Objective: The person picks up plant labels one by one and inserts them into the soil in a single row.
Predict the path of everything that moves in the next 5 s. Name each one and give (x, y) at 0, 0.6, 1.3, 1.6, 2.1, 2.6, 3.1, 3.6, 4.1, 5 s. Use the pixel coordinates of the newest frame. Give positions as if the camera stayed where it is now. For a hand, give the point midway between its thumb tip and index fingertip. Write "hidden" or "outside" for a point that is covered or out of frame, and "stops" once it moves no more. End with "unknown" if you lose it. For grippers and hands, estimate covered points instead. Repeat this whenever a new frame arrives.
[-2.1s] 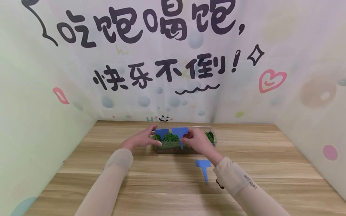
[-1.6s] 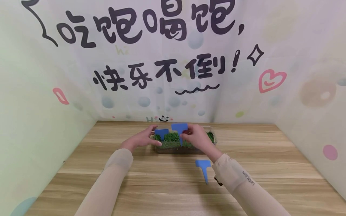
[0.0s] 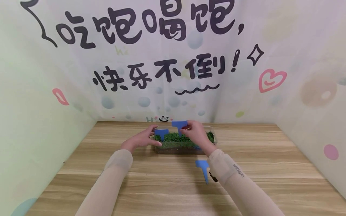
blue T-shaped plant label: (180, 127) (178, 128) (177, 130) (177, 131) (177, 130) (177, 133) stops
right hand: (179, 129) (177, 131) (177, 132) (177, 134) (177, 133) (178, 135) (178, 136) (178, 136) (180, 134) (185, 133)

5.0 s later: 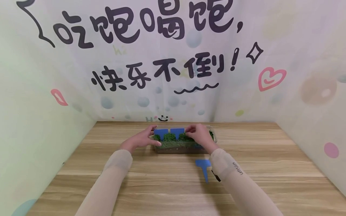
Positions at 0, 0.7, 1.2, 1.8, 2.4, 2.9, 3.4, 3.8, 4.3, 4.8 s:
right hand: (185, 133) (188, 133) (190, 132) (192, 132) (193, 132) (194, 132) (195, 132) stops

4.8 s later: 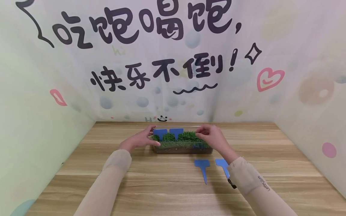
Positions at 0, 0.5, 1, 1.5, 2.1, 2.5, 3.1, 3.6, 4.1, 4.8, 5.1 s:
right hand: (195, 134) (196, 135) (197, 137) (198, 140) (200, 143) (202, 146) (204, 149) (205, 151) (206, 155) (206, 159) (205, 159)

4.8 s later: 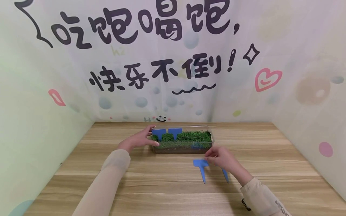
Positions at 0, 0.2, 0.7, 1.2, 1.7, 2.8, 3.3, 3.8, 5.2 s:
blue T-shaped plant label: (201, 166) (201, 166) (201, 166) (201, 166) (201, 166) (201, 166) (201, 166) (197, 165) (194, 160)
right hand: (205, 158) (204, 159) (203, 161) (203, 163) (203, 164) (204, 170) (202, 172) (202, 170) (198, 166)

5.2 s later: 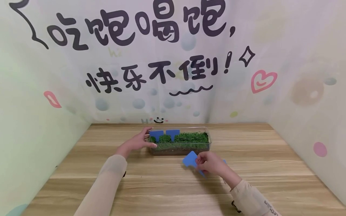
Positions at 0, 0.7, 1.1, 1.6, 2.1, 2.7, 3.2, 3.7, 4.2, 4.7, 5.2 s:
blue T-shaped plant label: (192, 161) (194, 151) (196, 144) (196, 138) (195, 131) (192, 126) (191, 126) (190, 128) (189, 129) (189, 131) (189, 132)
right hand: (196, 167) (196, 158) (196, 150) (196, 142) (194, 135) (192, 129) (191, 128) (190, 129) stops

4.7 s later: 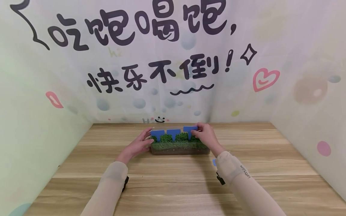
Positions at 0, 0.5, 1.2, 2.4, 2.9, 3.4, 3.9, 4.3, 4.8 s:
right hand: (191, 130) (190, 131) (189, 132) (189, 134) (191, 132) (194, 131) (197, 129) (201, 129) (207, 130)

